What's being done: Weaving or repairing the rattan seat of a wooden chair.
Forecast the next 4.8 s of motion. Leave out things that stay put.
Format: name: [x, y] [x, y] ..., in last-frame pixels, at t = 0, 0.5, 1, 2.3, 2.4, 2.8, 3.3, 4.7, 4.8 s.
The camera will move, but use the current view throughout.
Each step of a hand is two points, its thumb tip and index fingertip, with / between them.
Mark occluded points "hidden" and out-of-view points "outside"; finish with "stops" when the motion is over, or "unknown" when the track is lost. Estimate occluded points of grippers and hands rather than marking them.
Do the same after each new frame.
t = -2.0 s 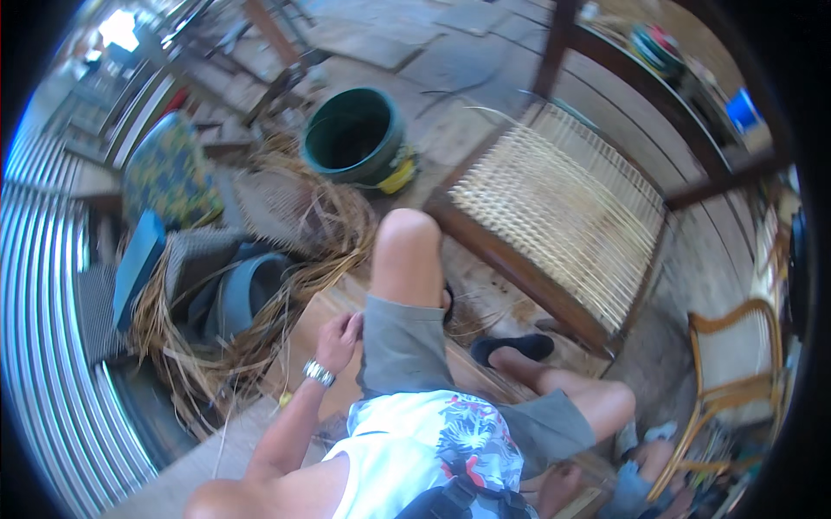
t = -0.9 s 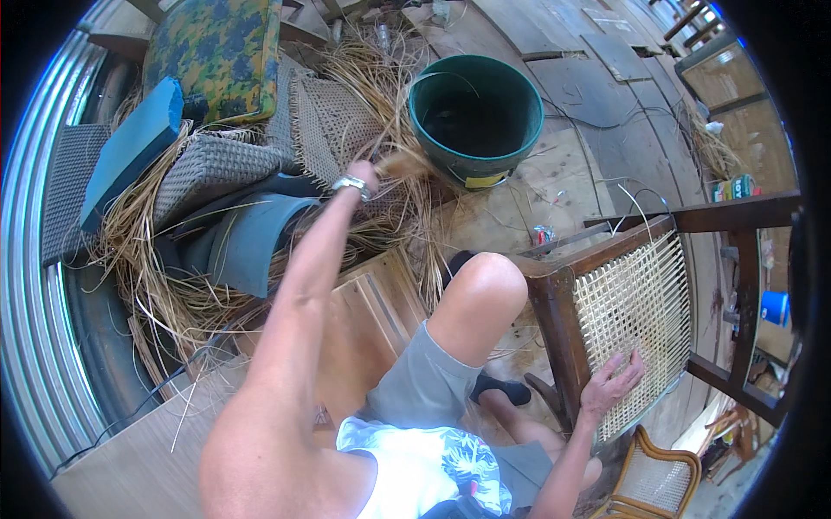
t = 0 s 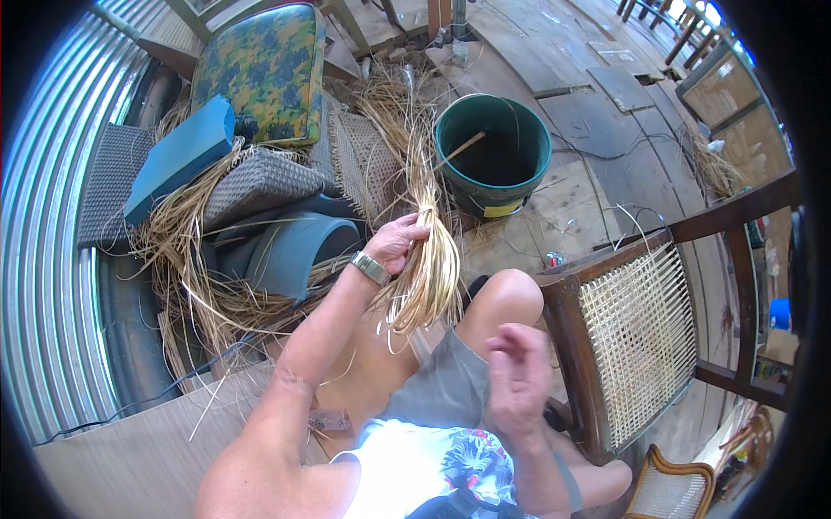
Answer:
tied bundle of rattan strips: [426, 214] [427, 217] [406, 213] [400, 218] [399, 219] [403, 218] [401, 220] [402, 200] [401, 193]
left hand: [430, 224]/[435, 217] [430, 236]/[437, 228] [402, 223]/[410, 230] [418, 223]/[414, 225] [420, 225]/[414, 226] [423, 223]/[419, 225] [412, 222]/[417, 231] [393, 196]/[405, 205] [392, 186]/[406, 197]
right hand: [498, 354]/[507, 333] [432, 313]/[439, 309] [413, 319]/[406, 310] [423, 320]/[428, 317] [426, 320]/[430, 317] [422, 318]/[428, 313] [417, 312]/[425, 310] [418, 320]/[426, 329] [419, 334]/[425, 342]

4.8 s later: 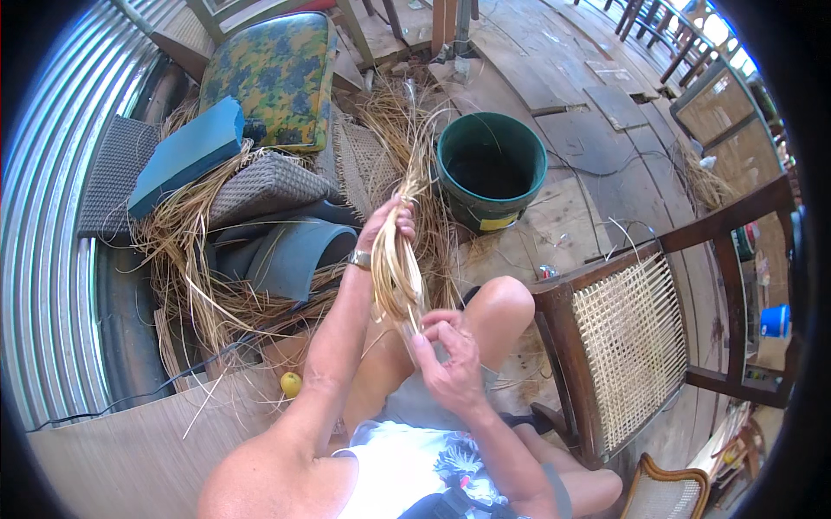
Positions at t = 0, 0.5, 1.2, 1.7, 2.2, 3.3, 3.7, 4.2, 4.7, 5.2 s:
tied bundle of rattan strips: [404, 202] [352, 210] [439, 303] stops
single long rattan strip: [415, 322] [488, 370] [569, 420] [573, 380] [565, 363] [639, 360] [590, 392] [594, 402] [630, 408] [641, 349]
left hand: [395, 195]/[408, 206] [343, 175]/[347, 184] [556, 397]/[552, 392] [440, 202]/[435, 197] [371, 111]/[359, 101] [618, 382]/[620, 380] [598, 329]/[599, 328] [572, 279]/[565, 277] [520, 82]/[495, 72] [258, 320]/[260, 334]
right hand: [422, 335]/[428, 342] [685, 493]/[680, 496] [580, 448]/[579, 441] [616, 457]/[612, 462] [626, 485]/[626, 490] [648, 435]/[668, 440] [585, 432]/[577, 431] [599, 483]/[595, 485] [613, 493]/[609, 493] [633, 461]/[627, 459]

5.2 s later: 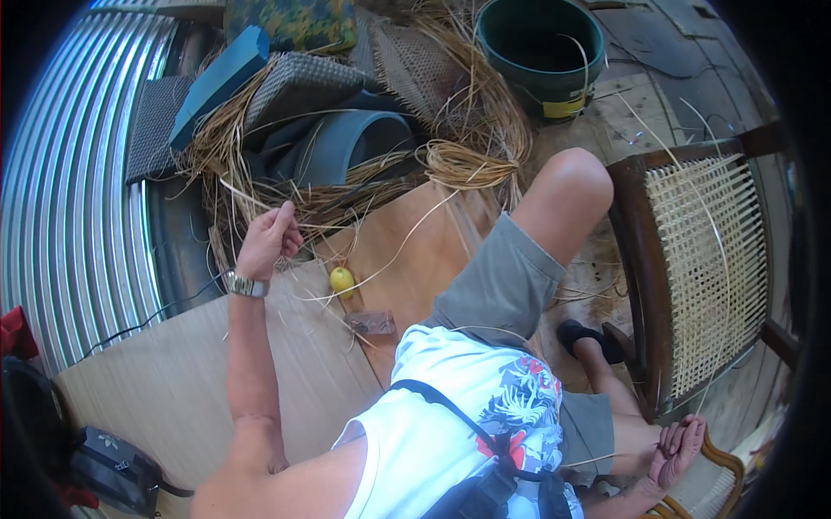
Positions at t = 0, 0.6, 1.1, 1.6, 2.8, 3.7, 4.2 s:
single long rattan strip: [725, 272] [732, 271] [733, 289] [700, 320] [646, 305] [630, 293] [631, 295]
wooden block rattan shaving tool: [370, 323] [378, 322] [382, 273] [649, 282] [624, 270] [629, 269] [632, 249]
left hand: [292, 208]/[297, 223] [376, 347]/[372, 316] [397, 267]/[388, 249] [661, 254]/[668, 272] [635, 246]/[638, 251] [641, 264]/[641, 266] [643, 235]/[645, 242]
right hand: [695, 422]/[690, 417] [682, 441]/[677, 435] [683, 419]/[679, 411] [680, 368]/[678, 360] [653, 360]/[656, 355] [628, 324]/[629, 327] [630, 334]/[630, 335]

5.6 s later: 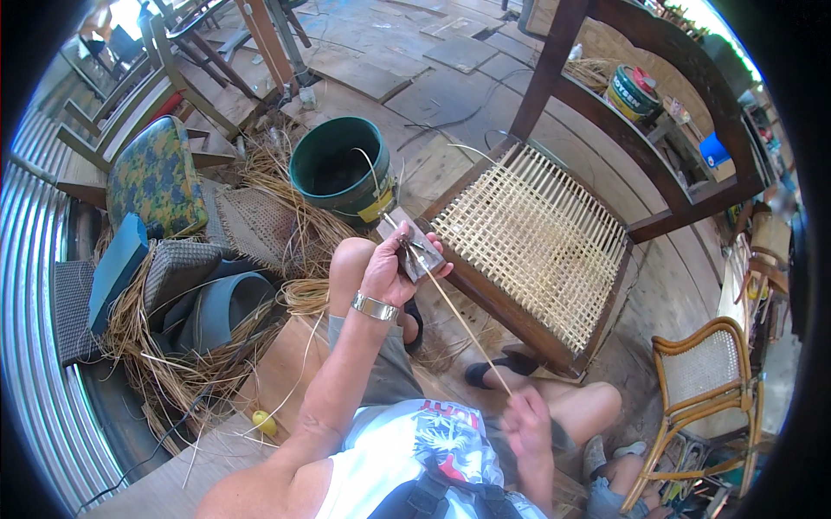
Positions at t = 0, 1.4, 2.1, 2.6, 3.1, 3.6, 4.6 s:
single long rattan strip: [457, 315] [446, 329] [426, 277] [516, 390] [526, 403] [486, 320] [528, 350]
wooden block rattan shaving tool: [410, 243] [377, 224] [416, 263] [303, 215] [282, 374] [300, 394] hidden
left hand: [400, 222]/[426, 231] [370, 204]/[389, 212] [412, 234]/[422, 241] [287, 191]/[317, 194] [282, 360]/[281, 355] [438, 346]/[451, 343] [454, 257]/[455, 259]
right hand: [517, 398]/[520, 404] [527, 420]/[527, 417] [448, 306]/[452, 324] [570, 456]/[568, 458] [615, 393]/[607, 388] [516, 366]/[508, 370] [581, 410]/[577, 416]

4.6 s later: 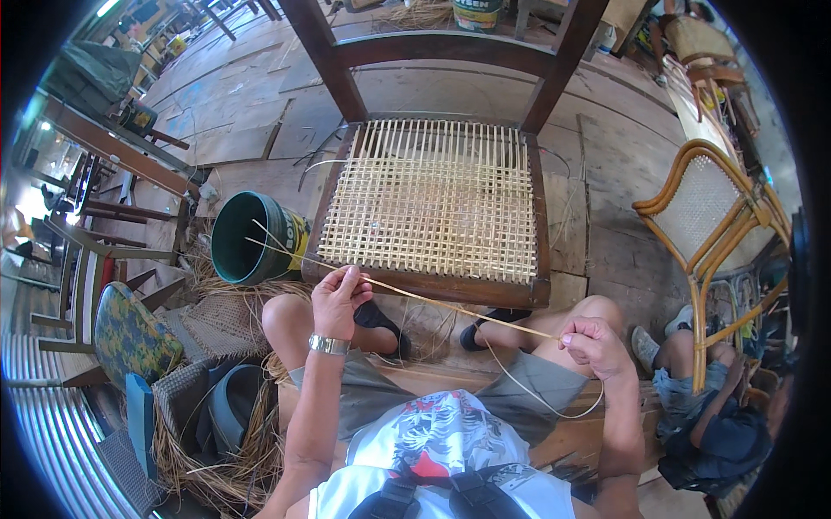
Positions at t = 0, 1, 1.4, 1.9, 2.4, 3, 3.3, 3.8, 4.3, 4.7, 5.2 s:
single long rattan strip: [467, 313] [481, 267] [470, 271] [449, 295] [621, 328] [525, 346] [333, 219] [512, 294] [593, 346] [564, 331] [551, 367]
white-handled knife: hidden hidden hidden hidden [573, 466] [573, 466] [568, 463] [559, 464] [609, 441] [607, 410] [608, 402]
left hand: [351, 269]/[357, 269] [297, 241]/[305, 237] [392, 252]/[398, 251] [400, 255]/[404, 256] [591, 329]/[591, 323] [440, 317]/[448, 320] [264, 119]/[280, 113] [516, 259]/[527, 260] [564, 357]/[558, 363] [526, 354]/[524, 364] [512, 373]/[510, 381]
right hand: [566, 339]/[565, 347] [620, 286]/[619, 293] [527, 264]/[532, 241] [471, 315]/[482, 278] [569, 356]/[578, 342] [591, 445]/[589, 452] [542, 454]/[550, 459] [543, 464]/[557, 466] [594, 429]/[589, 419] [592, 384]/[570, 364] [592, 375]/[579, 355]

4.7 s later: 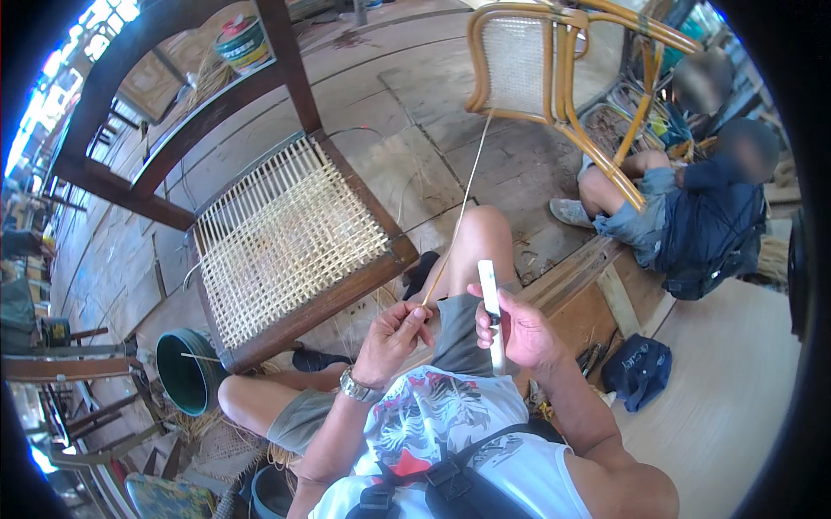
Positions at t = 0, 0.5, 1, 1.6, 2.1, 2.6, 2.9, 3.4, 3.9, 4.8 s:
single long rattan strip: [441, 266] [460, 302] [456, 291] [421, 345] [290, 372] [374, 325] [386, 325] [330, 308] [423, 281] [393, 295]
white-handled knife: [492, 315] [496, 304] [448, 346] [485, 299] [410, 343] [400, 356] [451, 285] [434, 288] [458, 270] [401, 313]
left hand: [421, 310]/[430, 318] [427, 333]/[434, 339] [421, 332]/[418, 336] [332, 438]/[331, 442] [284, 404]/[294, 398] [358, 360]/[361, 364] [326, 415]/[328, 418] [266, 436]/[275, 362] [411, 307]/[423, 312] [390, 306]/[391, 313]
right hand: [502, 290]/[470, 288] [501, 281]/[478, 273] [442, 328]/[426, 320] [500, 273]/[491, 263] [487, 277]/[449, 288] [397, 321]/[373, 319] [458, 245]/[440, 242] [462, 248]/[438, 244] [487, 225]/[461, 231] [412, 257]/[412, 290]

